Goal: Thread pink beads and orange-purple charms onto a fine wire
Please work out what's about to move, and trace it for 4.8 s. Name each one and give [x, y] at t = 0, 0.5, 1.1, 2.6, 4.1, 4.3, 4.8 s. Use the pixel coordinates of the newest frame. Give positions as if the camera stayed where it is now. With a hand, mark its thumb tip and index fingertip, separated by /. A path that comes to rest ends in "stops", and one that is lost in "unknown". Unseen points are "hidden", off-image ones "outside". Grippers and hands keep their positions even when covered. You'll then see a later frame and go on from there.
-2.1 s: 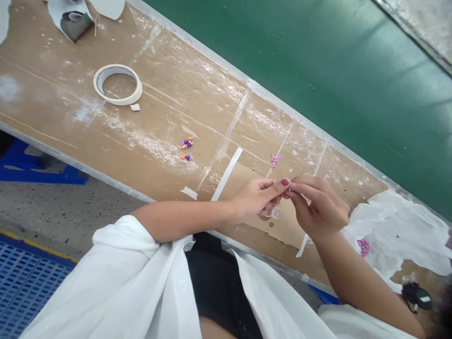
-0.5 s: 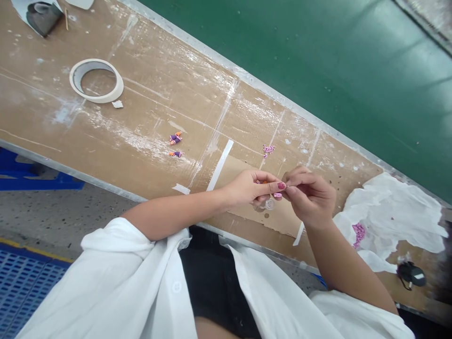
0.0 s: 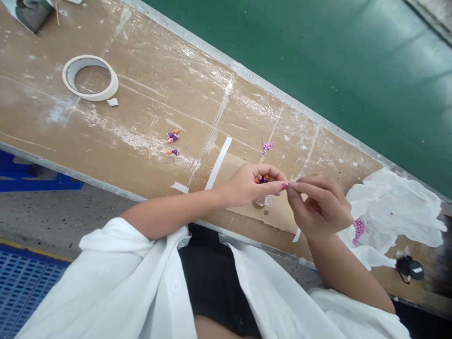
bunch of orange-purple charms: [263, 179] [263, 184] [267, 193] [259, 176] [260, 180] [262, 196] [258, 207]
left hand: [299, 189]/[283, 188] [299, 190]/[281, 191] [285, 192]/[279, 198] [295, 177]/[273, 180] [287, 175]/[284, 173] [285, 184]/[285, 191] [302, 181]/[277, 210]
right hand: [284, 188]/[289, 188] [285, 187]/[289, 189] [286, 191]/[287, 198] [288, 189]/[289, 198] [296, 154]/[291, 156] [236, 136]/[234, 139] [183, 143]/[182, 143]

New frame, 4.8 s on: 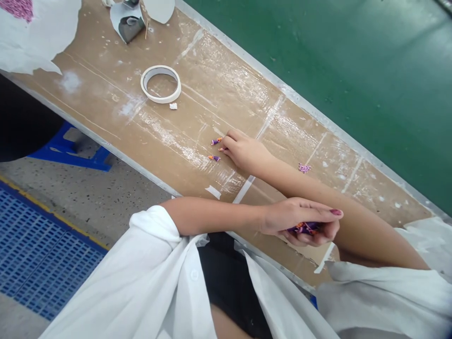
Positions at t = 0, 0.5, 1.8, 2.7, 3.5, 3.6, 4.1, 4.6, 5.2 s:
bunch of orange-purple charms: [305, 228] hidden [295, 196] [289, 193] [300, 198] [304, 200] [304, 201] [296, 193] [299, 202]
orange-purple charm: [223, 148] [310, 163] [312, 204] [312, 202] [326, 214] [327, 215] [328, 213] [314, 201] [326, 212]
left hand: [365, 214]/[327, 235] [313, 192]/[317, 200] [326, 206]/[306, 203] [322, 203]/[309, 201] [349, 212]/[326, 211] [351, 214]/[326, 212] [348, 213]/[325, 210] [318, 199]/[315, 198] [346, 213]/[324, 210]
right hand: [223, 149]/[222, 149] [304, 167]/[315, 164] [305, 179]/[296, 179] [304, 182]/[303, 185] [331, 209]/[337, 212] [329, 209]/[336, 214] [336, 215]/[342, 221] [306, 228]/[305, 232] [331, 217]/[333, 225]

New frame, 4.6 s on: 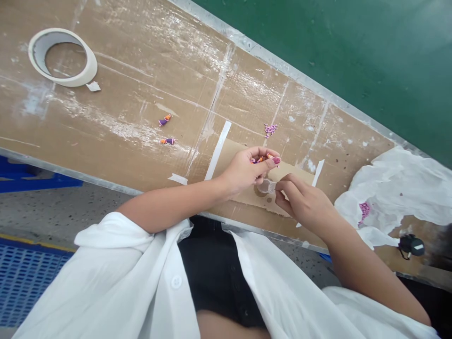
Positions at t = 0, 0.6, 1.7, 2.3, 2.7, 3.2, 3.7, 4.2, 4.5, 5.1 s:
bunch of orange-purple charms: [260, 159] [261, 169] [268, 174] [271, 169] [263, 162] [266, 166] [265, 166] [263, 183] [258, 219] [267, 183]
orange-purple charm: [275, 163] [285, 172] [292, 183] [297, 182] [300, 174] [300, 179] [297, 183] [286, 179] hidden hidden
orange-purple charm: [169, 141] [169, 141] [169, 141] [169, 141] [169, 141] [169, 141] [169, 141] [169, 141] [169, 141] [219, 115]
left hand: [281, 159]/[277, 159] [304, 168]/[287, 170] [317, 191]/[289, 182] [317, 188]/[300, 177] [314, 171]/[296, 171] [320, 178]/[298, 175] [319, 189]/[293, 180] [302, 174]/[298, 169] [327, 242]/[300, 226] [323, 191]/[293, 199]
right hand: [277, 192]/[277, 196] [294, 175]/[295, 183] [293, 187]/[292, 193] [302, 143]/[303, 142] [302, 174]/[306, 182] [297, 179]/[302, 196] [296, 181]/[300, 195] [307, 134]/[304, 145] [185, 147]/[186, 141] [217, 113]/[225, 125]

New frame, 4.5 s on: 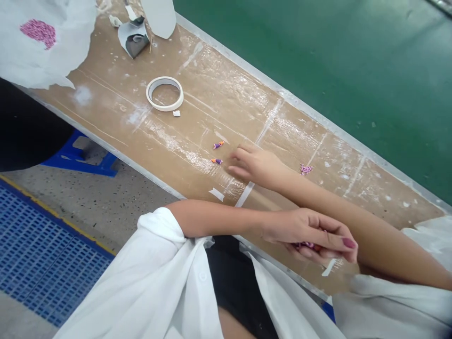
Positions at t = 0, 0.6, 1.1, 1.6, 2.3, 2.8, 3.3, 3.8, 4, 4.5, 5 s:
bunch of orange-purple charms: [307, 246] [315, 217] [297, 192] [289, 185] [295, 192] [306, 198] [308, 205] [305, 195] [294, 188] [297, 192] [304, 199]
orange-purple charm: [218, 161] [271, 150] [322, 197] [308, 187] [321, 203] [331, 212] [338, 216] [330, 207] [319, 197] [323, 203] [335, 211]
left hand: [383, 277]/[349, 262] [376, 235]/[338, 237] [342, 199]/[315, 194] [314, 186]/[304, 188] [341, 207]/[319, 201] [355, 212]/[326, 211] [339, 216]/[329, 217] [341, 208]/[334, 197] [331, 194]/[318, 188] [332, 198]/[312, 198] [353, 208]/[321, 204]
right hand: [231, 167]/[232, 162] [269, 148]/[271, 158] [319, 201]/[310, 202] [313, 176]/[305, 176] [331, 198]/[329, 201] [335, 209]/[333, 209] [334, 216]/[340, 216] [339, 219]/[342, 225] [320, 224]/[321, 231] [325, 223]/[324, 230] [339, 215]/[338, 224]

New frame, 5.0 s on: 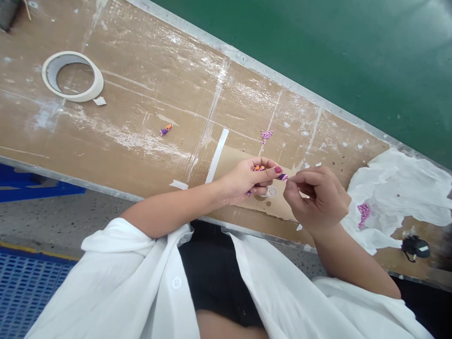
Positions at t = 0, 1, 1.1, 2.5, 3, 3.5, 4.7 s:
bunch of orange-purple charms: [258, 169] [262, 166] [256, 181] hidden [246, 174] [248, 171] [259, 170]
orange-purple charm: [165, 130] [165, 130] [165, 130] hidden [260, 155] [259, 157] [280, 181]
left hand: [299, 168]/[275, 170] [300, 172]/[282, 168] [288, 167]/[286, 166] unknown

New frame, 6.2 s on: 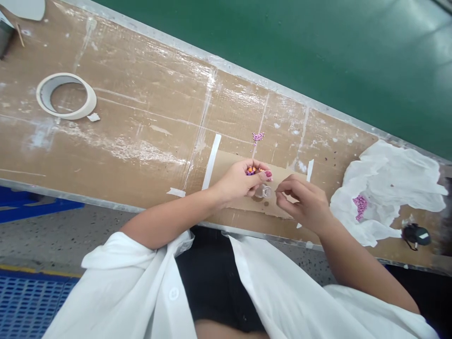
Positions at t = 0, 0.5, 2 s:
bunch of orange-purple charms: [251, 171] [258, 178] [269, 43]
orange-purple charm: [270, 177] [278, 187] hidden
left hand: [279, 175]/[268, 172] [298, 182]/[276, 184] [232, 37]/[244, 48]
right hand: [279, 191]/[280, 197] [286, 186]/[286, 195] [335, 163]/[318, 168]

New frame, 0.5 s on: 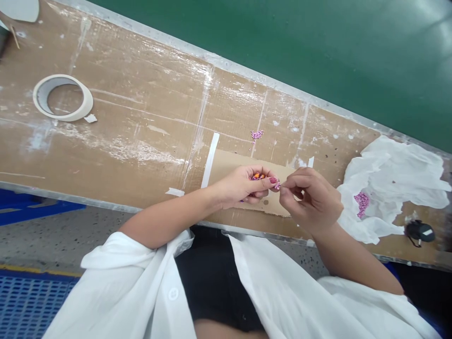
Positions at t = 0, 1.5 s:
bunch of orange-purple charms: [257, 177] [264, 39]
left hand: [295, 180]/[274, 183] [227, 33]/[240, 45]
right hand: [285, 185]/[284, 193] [334, 160]/[318, 165]

